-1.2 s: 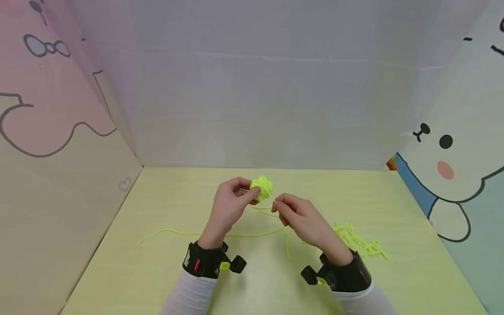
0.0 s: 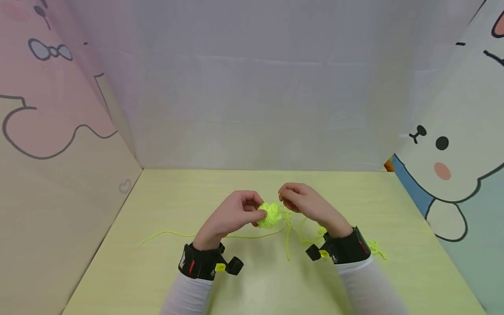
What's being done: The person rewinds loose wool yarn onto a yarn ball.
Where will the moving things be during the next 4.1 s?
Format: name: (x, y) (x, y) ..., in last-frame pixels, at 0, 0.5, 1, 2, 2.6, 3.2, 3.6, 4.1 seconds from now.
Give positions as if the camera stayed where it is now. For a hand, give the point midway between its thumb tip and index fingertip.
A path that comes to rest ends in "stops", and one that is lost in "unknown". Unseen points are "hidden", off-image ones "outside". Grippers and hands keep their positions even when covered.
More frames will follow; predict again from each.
neon yellow yarn ball: (269, 214) (267, 212) (261, 197) (266, 204) (268, 217) (263, 203) (260, 191) (266, 211)
loose tangled neon yellow yarn: (321, 233) (323, 237) (353, 240) (346, 241) (328, 232) (356, 242) (344, 244) (345, 245)
left hand: (264, 214) (263, 211) (257, 197) (260, 203) (265, 216) (258, 202) (255, 190) (263, 206)
right hand: (280, 197) (280, 195) (277, 208) (267, 222) (287, 197) (286, 203) (272, 219) (267, 222)

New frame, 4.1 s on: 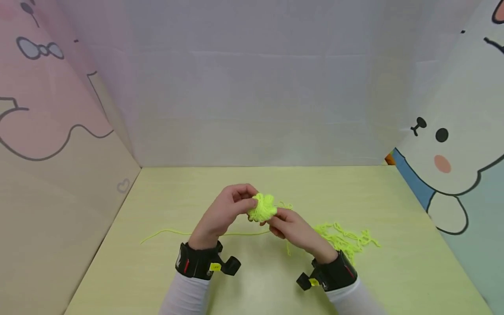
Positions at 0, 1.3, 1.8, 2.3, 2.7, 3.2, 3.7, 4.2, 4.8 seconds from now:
neon yellow yarn ball: (262, 207) (266, 199) (268, 195) (277, 213) (279, 214) (271, 199) (271, 191) (276, 202) (287, 204)
loose tangled neon yellow yarn: (343, 241) (342, 242) (341, 242) (316, 235) (321, 233) (353, 237) stops
left hand: (258, 202) (261, 199) (260, 196) (269, 210) (271, 212) (265, 199) (261, 190) (268, 200) (284, 199)
right hand: (263, 219) (259, 224) (262, 227) (279, 206) (278, 194) (268, 213) (265, 223) (279, 207) (283, 197)

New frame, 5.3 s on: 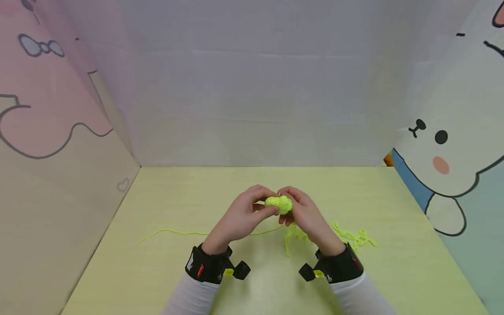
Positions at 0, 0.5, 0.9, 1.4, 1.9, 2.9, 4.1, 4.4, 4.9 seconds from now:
neon yellow yarn ball: (280, 205) (269, 198) (265, 190) (265, 187) (257, 186) (260, 203) (262, 208) (263, 212) (261, 198)
loose tangled neon yellow yarn: (346, 237) (315, 234) (343, 238) (340, 240) (339, 240) (314, 233) (343, 238) (312, 234) (356, 239)
left hand: (279, 206) (270, 200) (265, 192) (264, 186) (259, 185) (263, 203) (262, 202) (264, 209) (261, 198)
right hand: (277, 195) (281, 190) (270, 198) (266, 200) (263, 210) (275, 195) (266, 209) (272, 200) (268, 199)

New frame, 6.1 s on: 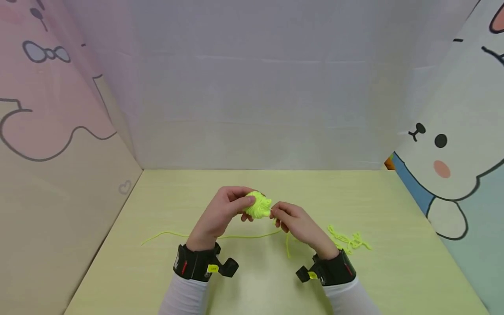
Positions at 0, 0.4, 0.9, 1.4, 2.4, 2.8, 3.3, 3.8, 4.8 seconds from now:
neon yellow yarn ball: (258, 205) (259, 220) (253, 198) (246, 186) (263, 230) (264, 221) (265, 200) stops
loose tangled neon yellow yarn: (344, 241) (316, 236) (346, 240) (330, 240) (308, 244) (313, 247) (334, 241) (333, 241) (310, 241)
left hand: (257, 200) (260, 217) (252, 196) (241, 185) (263, 228) (264, 219) (261, 197) (263, 200) (265, 202)
right hand: (271, 214) (288, 196) (274, 212) (262, 229) (272, 208) (275, 205) (266, 216) (268, 213) (275, 204)

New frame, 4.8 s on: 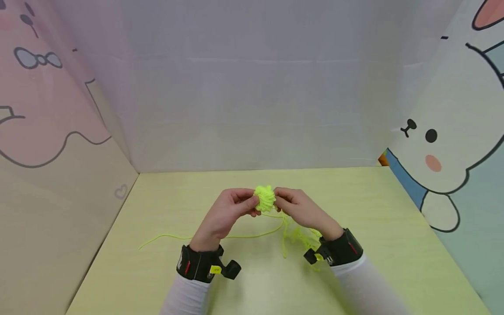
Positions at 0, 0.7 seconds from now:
neon yellow yarn ball: (265, 198) (266, 209)
left hand: (261, 199) (265, 210)
right hand: (272, 202) (273, 188)

